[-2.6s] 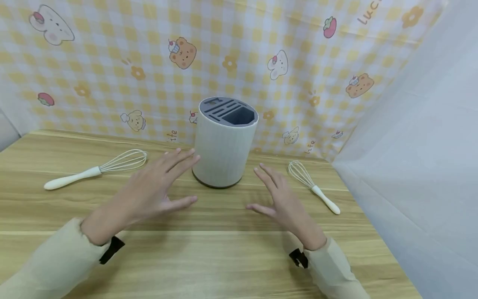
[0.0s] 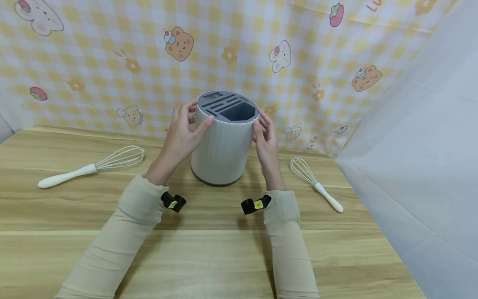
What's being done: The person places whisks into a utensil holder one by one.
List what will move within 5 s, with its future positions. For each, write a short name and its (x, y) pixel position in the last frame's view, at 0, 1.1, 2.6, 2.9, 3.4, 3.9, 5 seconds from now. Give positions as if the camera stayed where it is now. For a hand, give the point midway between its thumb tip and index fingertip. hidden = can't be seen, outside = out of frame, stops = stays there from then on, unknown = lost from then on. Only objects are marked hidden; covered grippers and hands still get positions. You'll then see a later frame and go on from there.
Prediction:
cream cylindrical utensil holder: (223, 140) (223, 139) (223, 138) (222, 138) (222, 139) (221, 142) (218, 151)
left hand: (201, 107) (202, 105) (198, 102) (198, 102) (197, 104) (196, 107) (189, 114)

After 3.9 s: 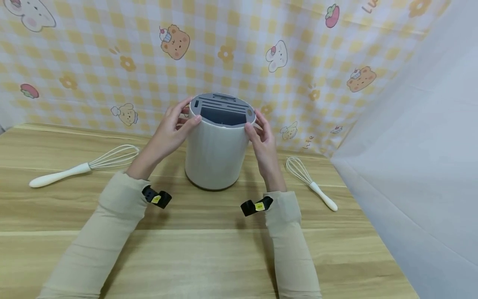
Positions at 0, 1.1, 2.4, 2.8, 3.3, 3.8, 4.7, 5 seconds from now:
cream cylindrical utensil holder: (217, 142) (214, 150) (211, 162) (210, 164) (211, 170) (211, 174) stops
left hand: (192, 107) (186, 114) (180, 125) (178, 129) (179, 134) (179, 136) stops
right hand: (248, 117) (246, 125) (246, 136) (247, 140) (248, 146) stops

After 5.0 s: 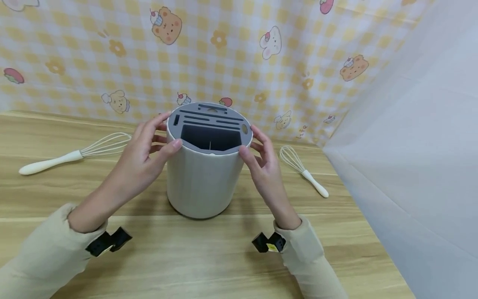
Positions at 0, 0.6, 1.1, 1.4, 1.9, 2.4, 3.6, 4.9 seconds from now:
small white whisk: (303, 172) (303, 172) (303, 172) (303, 172) (303, 172) (306, 171) (305, 170) (319, 135)
right hand: (243, 135) (293, 120) (319, 132) (323, 146) (312, 162) (306, 166) (304, 169) (318, 135)

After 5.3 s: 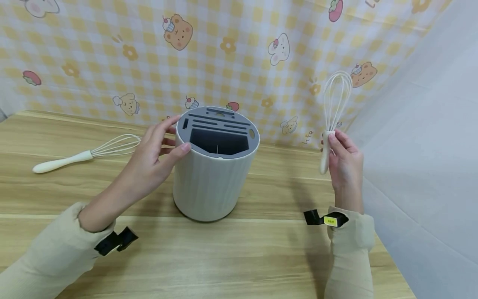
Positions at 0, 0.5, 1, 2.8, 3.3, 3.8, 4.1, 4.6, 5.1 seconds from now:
small white whisk: (329, 131) (328, 123) (324, 117) (253, 127) (245, 137) (241, 144) (238, 147) (232, 149) (231, 149)
right hand: (330, 131) (328, 125) (322, 122) (261, 119) (260, 118) (258, 117) (255, 120) (243, 131) (244, 133)

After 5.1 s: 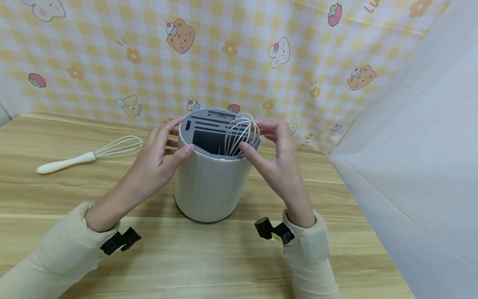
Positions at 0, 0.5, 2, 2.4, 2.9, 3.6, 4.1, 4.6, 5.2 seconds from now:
left hand: (184, 130) (184, 130) (184, 131) (184, 130) (165, 119) (120, 112) (100, 123) (90, 143) (93, 153)

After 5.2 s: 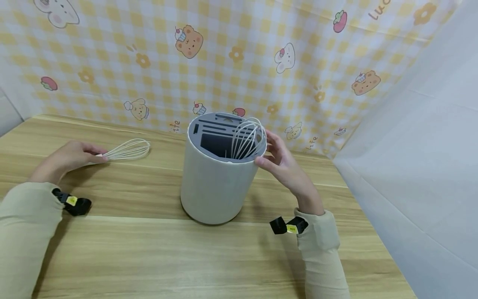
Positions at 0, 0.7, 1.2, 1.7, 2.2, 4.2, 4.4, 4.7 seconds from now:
large white whisk: (103, 157) (103, 156) (103, 155) (108, 140) (120, 118) hidden (179, 92) (197, 103)
left hand: (102, 154) (103, 155) (104, 154) (114, 137) (117, 115) unknown

